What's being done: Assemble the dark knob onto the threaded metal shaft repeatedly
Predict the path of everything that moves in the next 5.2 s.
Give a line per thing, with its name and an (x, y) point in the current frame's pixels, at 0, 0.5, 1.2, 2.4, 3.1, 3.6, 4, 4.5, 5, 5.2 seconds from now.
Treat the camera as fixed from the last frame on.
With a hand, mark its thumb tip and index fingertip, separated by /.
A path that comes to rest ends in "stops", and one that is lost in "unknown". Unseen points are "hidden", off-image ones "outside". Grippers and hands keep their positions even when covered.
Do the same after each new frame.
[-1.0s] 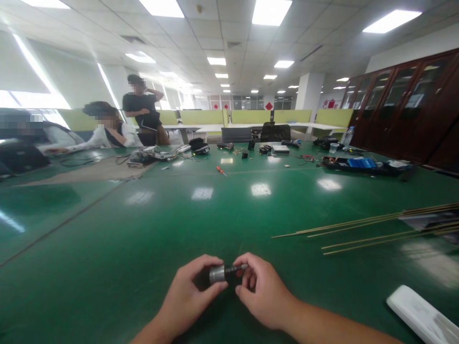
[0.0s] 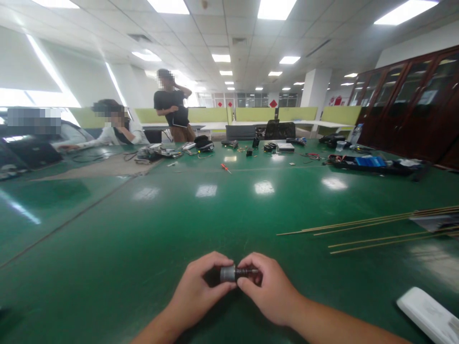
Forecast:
metal cylinder with threaded shaft: (229, 274) (230, 275) (229, 276) (228, 277) (226, 275) (224, 273) (224, 272) (222, 271) stops
left hand: (234, 281)/(232, 266) (235, 282)/(234, 269) (234, 282)/(233, 269) (232, 284)/(232, 269) (230, 284)/(230, 269) (227, 280)/(227, 266) (227, 280)/(226, 264) (226, 279)/(225, 263) stops
right hand: (243, 283)/(238, 276) (241, 281)/(240, 280) (241, 281)/(240, 280) (241, 282)/(240, 281) (242, 282)/(241, 280) (243, 278)/(242, 277) (243, 277)/(243, 277) stops

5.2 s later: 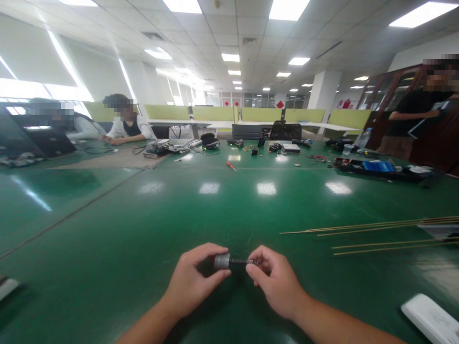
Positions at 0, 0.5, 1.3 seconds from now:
right hand: (247, 267)/(249, 269) (249, 266)/(251, 268) (253, 260)/(254, 265)

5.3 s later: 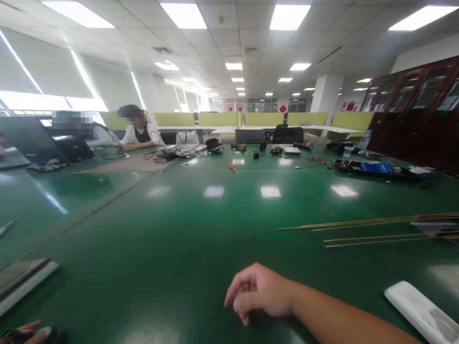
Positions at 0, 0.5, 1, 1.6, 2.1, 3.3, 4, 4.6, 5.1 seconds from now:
metal cylinder with threaded shaft: hidden hidden hidden (224, 258) (228, 265) (228, 267) stops
dark coil spring: hidden hidden hidden (237, 257) (242, 263) (245, 266) stops
right hand: (230, 314)/(227, 309) (230, 315)/(227, 308) (231, 306)/(231, 299) (245, 274)/(241, 249) (243, 276)/(238, 261) (238, 271)/(237, 269) (238, 273)/(239, 272) stops

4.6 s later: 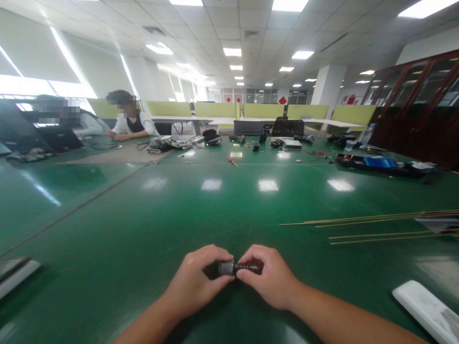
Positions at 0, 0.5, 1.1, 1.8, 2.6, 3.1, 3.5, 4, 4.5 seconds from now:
metal cylinder with threaded shaft: (227, 269) (227, 269) (225, 266) (226, 266) (223, 263) (222, 263) (221, 262) stops
dark coil spring: (245, 268) (245, 267) (244, 264) (244, 263) (244, 261) (244, 261) (244, 260) stops
left hand: (230, 274)/(233, 263) (229, 273)/(234, 264) (228, 272)/(231, 262) (229, 271)/(231, 261) (226, 268)/(228, 257) (225, 268)/(227, 257) (224, 267)/(227, 256) (222, 266)/(225, 255) (221, 265)/(224, 254)
right hand: (240, 274)/(241, 272) (240, 274)/(241, 273) (240, 272)/(241, 271) (240, 272)/(241, 270) (241, 270)/(242, 267) (241, 268)/(243, 267) stops

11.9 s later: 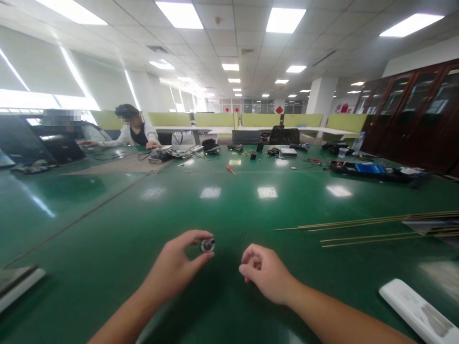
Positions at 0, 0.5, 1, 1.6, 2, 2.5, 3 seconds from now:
metal cylinder with threaded shaft: (207, 246) (225, 267) (226, 269) (228, 272) stops
left hand: (210, 253)/(211, 239) (225, 271)/(229, 260) (230, 276)/(235, 265) stops
right hand: (241, 269)/(243, 266) (246, 281)/(240, 254) (244, 280)/(237, 268) (238, 276)/(236, 274) stops

